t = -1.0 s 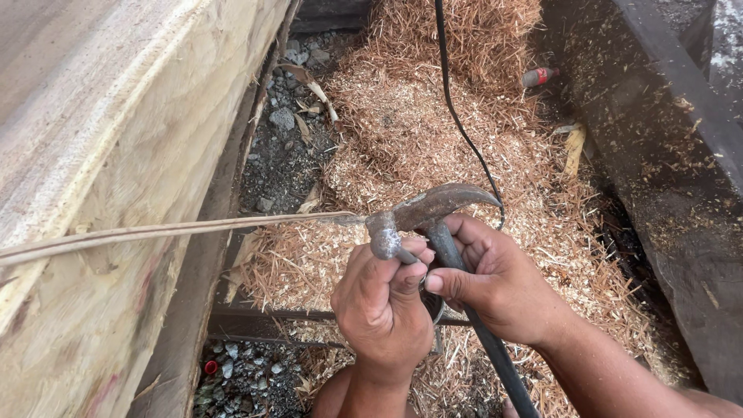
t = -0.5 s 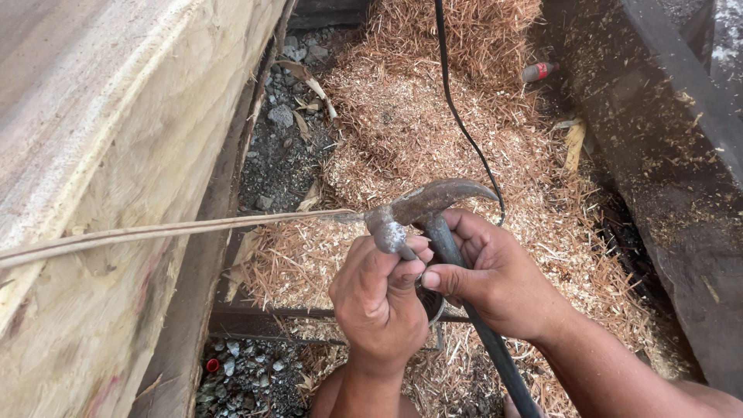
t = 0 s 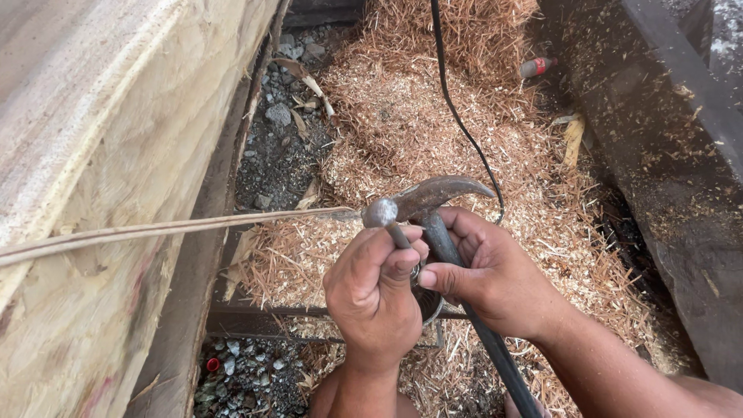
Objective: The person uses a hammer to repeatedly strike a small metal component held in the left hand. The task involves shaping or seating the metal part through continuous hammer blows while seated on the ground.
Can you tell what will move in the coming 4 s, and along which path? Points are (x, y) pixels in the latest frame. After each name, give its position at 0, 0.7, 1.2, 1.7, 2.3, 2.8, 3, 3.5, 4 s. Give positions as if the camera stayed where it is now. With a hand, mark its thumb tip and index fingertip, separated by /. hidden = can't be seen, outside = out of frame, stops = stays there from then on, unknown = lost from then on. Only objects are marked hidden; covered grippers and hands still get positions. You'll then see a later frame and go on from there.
claw hammer with dark handle: (443, 244) (443, 243) (440, 242) (440, 242) (477, 126) outside outside (444, 241) (448, 232)
metal punch with mushroomed head: (397, 235) (395, 238) (397, 247) (390, 244) (385, 236) (378, 236) (372, 220) (331, 230) (324, 245)
motor armature with bearing: (426, 297) (425, 298) (422, 302) (416, 303) (392, 294) (390, 294) (385, 274) (399, 297) (402, 290)
left hand: (416, 248)/(415, 233) (411, 251)/(414, 231) (402, 263)/(419, 243) (394, 263)/(411, 244) (376, 258)/(397, 248) (370, 263)/(394, 260) (371, 248)/(389, 250) (345, 250)/(372, 236) (341, 257)/(361, 238)
right hand: (425, 273)/(416, 233) (424, 275)/(414, 232) (416, 277)/(414, 237) (415, 274)/(413, 226) (500, 196)/(446, 110) (498, 131)/(460, 77) (514, 137)/(504, 96) (406, 290)/(420, 244) (420, 269)/(426, 226)

